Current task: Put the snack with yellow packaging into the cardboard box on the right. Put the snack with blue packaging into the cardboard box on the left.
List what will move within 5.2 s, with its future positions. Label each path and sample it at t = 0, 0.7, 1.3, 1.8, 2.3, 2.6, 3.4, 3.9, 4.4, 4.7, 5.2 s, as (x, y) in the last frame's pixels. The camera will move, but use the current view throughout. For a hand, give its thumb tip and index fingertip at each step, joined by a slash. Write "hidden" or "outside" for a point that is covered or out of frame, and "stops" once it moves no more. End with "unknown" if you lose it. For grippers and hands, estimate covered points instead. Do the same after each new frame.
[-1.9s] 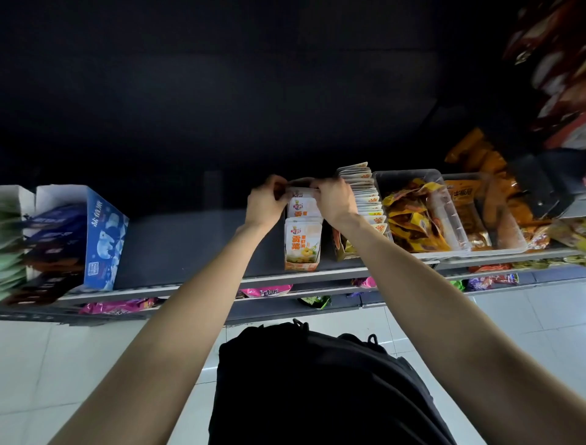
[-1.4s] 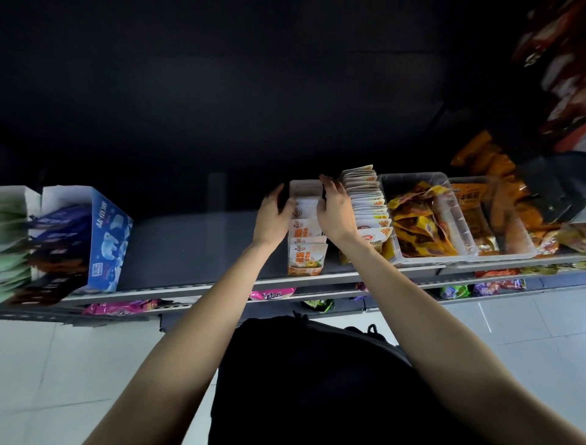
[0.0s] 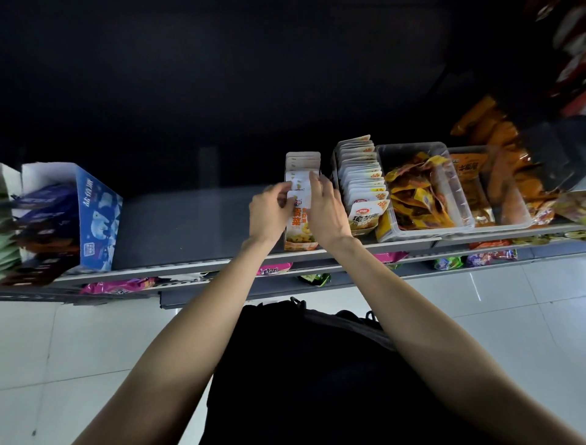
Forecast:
yellow display box of white-and-yellow snack packets: (301, 206) (302, 204) (304, 201) (303, 202) (305, 203) (305, 204) (304, 199) (315, 197) (319, 199) stops
left hand: (292, 197)/(289, 183) (291, 215)/(280, 175) (308, 201)/(293, 165) (297, 196)/(283, 165) (298, 175)/(289, 143) (298, 180)/(298, 153) (300, 226)/(290, 189) (310, 224)/(302, 187) (234, 234)/(238, 220) (53, 292)/(18, 267) (32, 285)/(33, 278)
right hand: (316, 208)/(315, 169) (309, 184)/(302, 171) (309, 201)/(328, 157) (303, 198)/(321, 158) (306, 192)/(313, 154) (301, 188)/(317, 147) (316, 223)/(325, 187) (317, 228)/(340, 196) (295, 240)/(293, 231) (166, 273)/(164, 274) (73, 223)/(96, 228)

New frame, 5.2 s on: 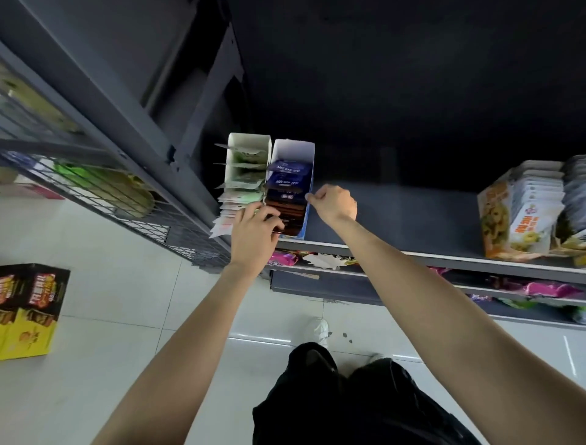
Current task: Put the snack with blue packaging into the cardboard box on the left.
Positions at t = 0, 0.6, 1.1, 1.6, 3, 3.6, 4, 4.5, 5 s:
blue display box of blue snack packets: (289, 189) (367, 186) (461, 200) (460, 204) (455, 198) (467, 198) (457, 201) stops
left hand: (273, 237)/(278, 230) (349, 225)/(354, 220) (462, 244)/(467, 242) (452, 231)/(461, 197) (454, 216)/(454, 208) (494, 236)/(487, 206) (473, 193)/(474, 189) (457, 204)/(455, 156) (462, 201)/(464, 157)
right hand: (308, 192)/(316, 200) (392, 195)/(388, 203) (493, 215)/(484, 222) (490, 195)/(491, 184) (493, 173)/(497, 159) (491, 176)/(493, 159) (493, 171)/(499, 155) (502, 161)/(495, 147) (509, 166)/(504, 145)

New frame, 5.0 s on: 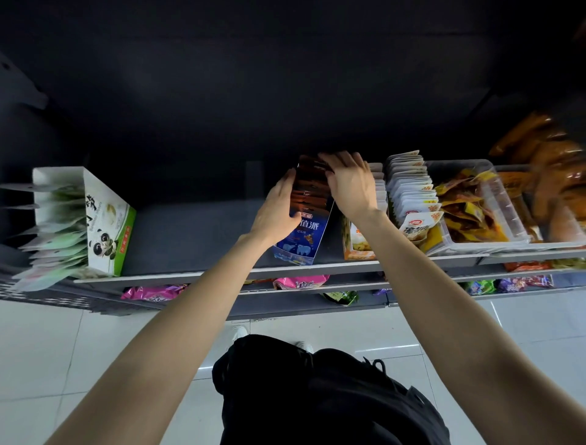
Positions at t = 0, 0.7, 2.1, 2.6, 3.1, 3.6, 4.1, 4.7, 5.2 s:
blue display box of blue snack packets: (305, 213) (305, 213) (295, 216) stops
left hand: (301, 211)/(293, 168) (295, 210)/(288, 176) (280, 180)/(276, 172) (279, 171)/(278, 162) (278, 181)/(279, 176) (276, 167)/(274, 158) (291, 209)/(283, 167) (282, 202)/(269, 178) (280, 200)/(267, 173)
right hand: (332, 173)/(325, 153) (320, 211)/(336, 182) (311, 174)/(311, 171) (315, 166)/(311, 165) (311, 161)/(307, 156) (315, 175)/(311, 165) (308, 197)/(318, 165) (309, 200)/(313, 183) (302, 202)/(308, 175)

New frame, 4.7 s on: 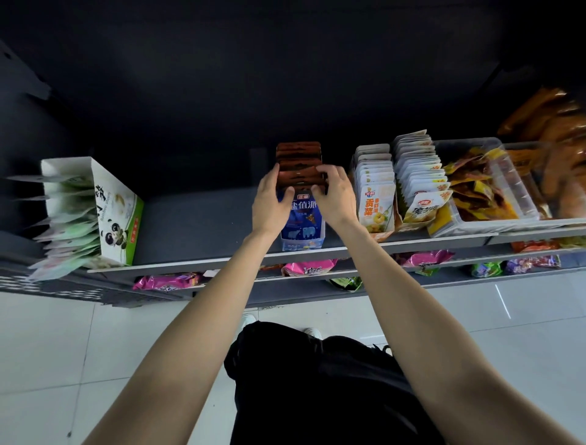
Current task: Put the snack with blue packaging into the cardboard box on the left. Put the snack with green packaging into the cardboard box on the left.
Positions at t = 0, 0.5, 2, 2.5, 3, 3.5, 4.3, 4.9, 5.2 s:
blue display box of blue snack packets: (301, 199) (300, 198) (329, 196) stops
green-and-white panda display box of green snack packets: (84, 217) (84, 217) (84, 217) (84, 217) (84, 217) (81, 212) (246, 200) (257, 199) (254, 200)
left hand: (290, 186)/(276, 163) (288, 184)/(274, 158) (315, 203)/(305, 169) (200, 225)/(199, 205) (54, 289)/(45, 260) (68, 270)/(79, 257) (237, 234)/(245, 230) (258, 241)/(259, 236) (233, 209)/(230, 200)
right hand: (317, 184)/(321, 166) (310, 186)/(315, 159) (356, 228)/(358, 198) (273, 242)/(266, 239) (99, 227)/(101, 221) (109, 215)/(117, 203) (281, 205)/(276, 185) (293, 203)/(288, 183) (293, 195)/(295, 172)

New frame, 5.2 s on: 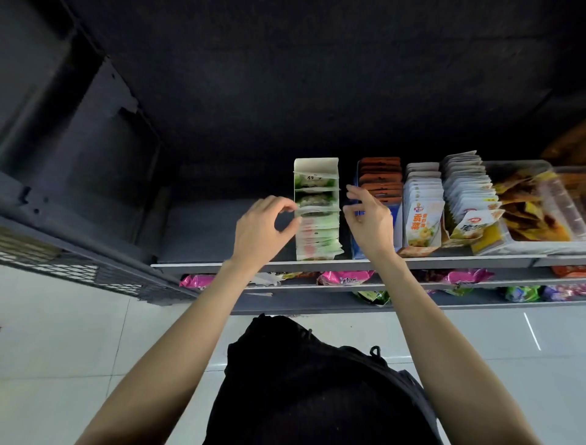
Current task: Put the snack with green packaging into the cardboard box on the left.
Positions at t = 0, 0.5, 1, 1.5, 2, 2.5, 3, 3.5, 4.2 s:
left hand: (298, 215)/(294, 208) (312, 216)/(304, 201) (306, 223)/(307, 209) (307, 181)/(303, 175) (314, 237)/(318, 219) (304, 193)/(306, 194) (323, 273)/(326, 236) (313, 185)/(315, 177) (312, 208)/(310, 199)
right hand: (348, 206)/(351, 185) (333, 202)/(327, 167) (338, 164)/(332, 161) (328, 174)/(331, 159) (332, 175)/(331, 171) (335, 176)/(325, 174) (326, 178)/(328, 165) (332, 173)/(330, 175) (346, 179)/(329, 168)

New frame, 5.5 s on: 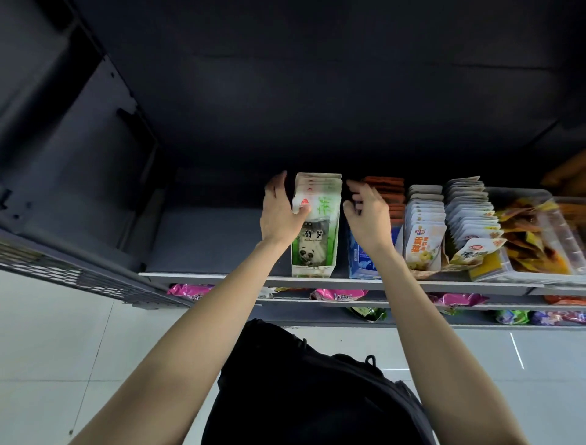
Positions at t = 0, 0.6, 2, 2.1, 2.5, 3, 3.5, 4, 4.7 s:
left hand: (309, 205)/(288, 174) (302, 208)/(296, 203) (302, 177)/(296, 170) (301, 176)/(289, 163) (305, 198)/(289, 176) (300, 217)/(294, 185) (306, 201)/(301, 177) (319, 199)/(316, 172) (311, 221)/(317, 180)
right hand: (350, 200)/(349, 182) (329, 208)/(340, 188) (339, 185)/(334, 168) (337, 187)/(336, 169) (337, 200)/(338, 174) (335, 215)/(342, 186) (338, 183)/(339, 182) (342, 195)/(339, 172) (324, 211)/(338, 168)

